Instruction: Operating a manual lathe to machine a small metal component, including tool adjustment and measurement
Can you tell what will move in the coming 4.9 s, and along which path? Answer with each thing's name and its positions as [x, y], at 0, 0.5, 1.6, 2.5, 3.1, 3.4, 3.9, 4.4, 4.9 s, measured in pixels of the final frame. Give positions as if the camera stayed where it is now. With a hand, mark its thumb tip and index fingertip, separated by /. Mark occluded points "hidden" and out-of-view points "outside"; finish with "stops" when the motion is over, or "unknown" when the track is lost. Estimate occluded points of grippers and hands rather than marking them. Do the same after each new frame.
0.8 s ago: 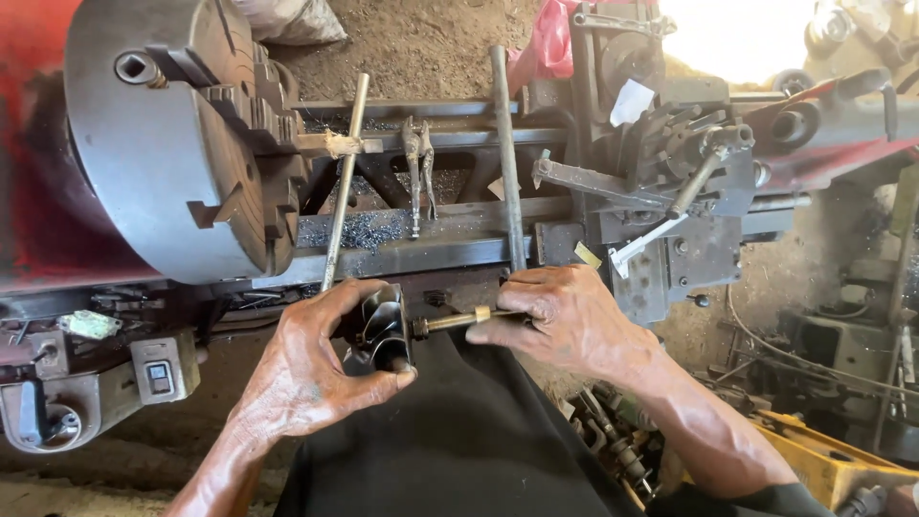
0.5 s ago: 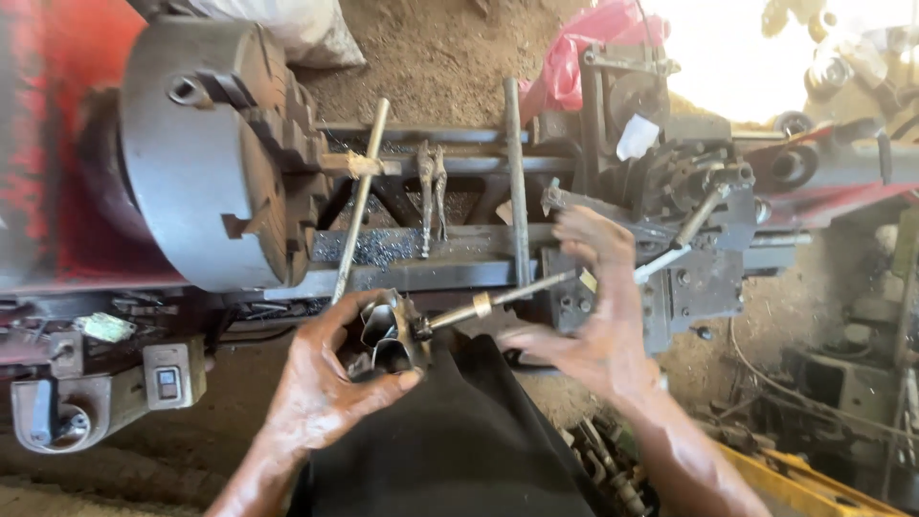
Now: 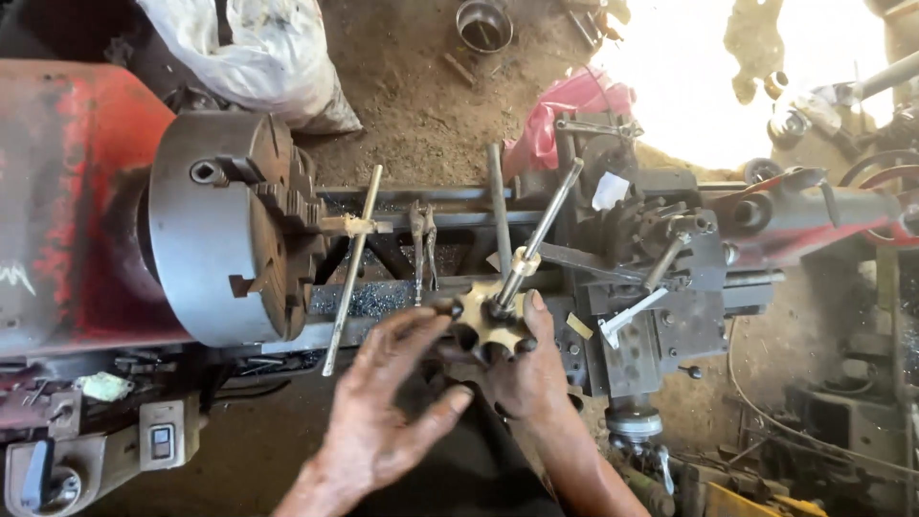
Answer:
turbine wheel with steel shaft: [497, 312] [497, 324] [496, 340] [474, 346] [447, 356] [438, 359] [426, 372] [490, 318] [488, 337]
small brass bushing: [526, 260] [437, 338] [422, 354] [415, 361] [385, 376] [384, 379] [276, 334] [146, 280] [181, 221]
left hand: [464, 397]/[441, 320] [431, 357]/[425, 318] [423, 362]/[409, 362] [429, 382]/[387, 381] [390, 387]/[381, 391] [393, 395]/[375, 385] [377, 401]/[361, 413] [174, 291]/[136, 267] [194, 227]/[174, 215]
right hand: [533, 295]/[465, 304] [494, 340]/[520, 282] [494, 355]/[518, 299] [464, 349]/[488, 306] [426, 379]/[451, 311] [424, 370]/[446, 313] [411, 383]/[433, 329] [488, 313]/[509, 283] [486, 328]/[504, 305]

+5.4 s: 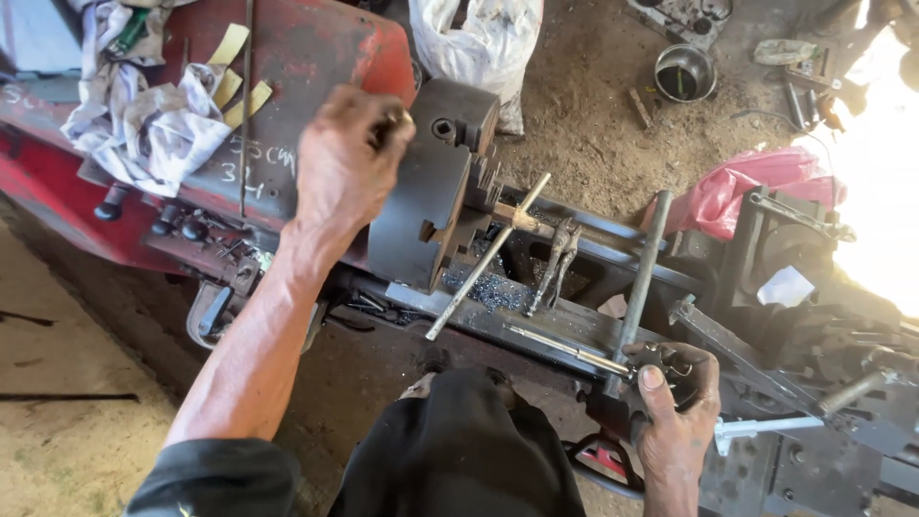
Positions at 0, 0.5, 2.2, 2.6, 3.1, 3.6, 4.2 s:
turbine wheel with steel shaft: [639, 373] [636, 367] [643, 356] [645, 352] [621, 338] [589, 342] [573, 356]
small brass bushing: [393, 118] [403, 162] hidden [404, 296] [436, 304] [497, 335] [493, 351]
left hand: [403, 117]/[397, 117] [426, 173]/[399, 144] unknown
right hand: [648, 369]/[662, 355] [646, 359]/[658, 348] [656, 343]/[657, 339] [661, 339]/[668, 329] [631, 338]/[655, 303] [578, 350]/[622, 308] [552, 369]/[593, 317]

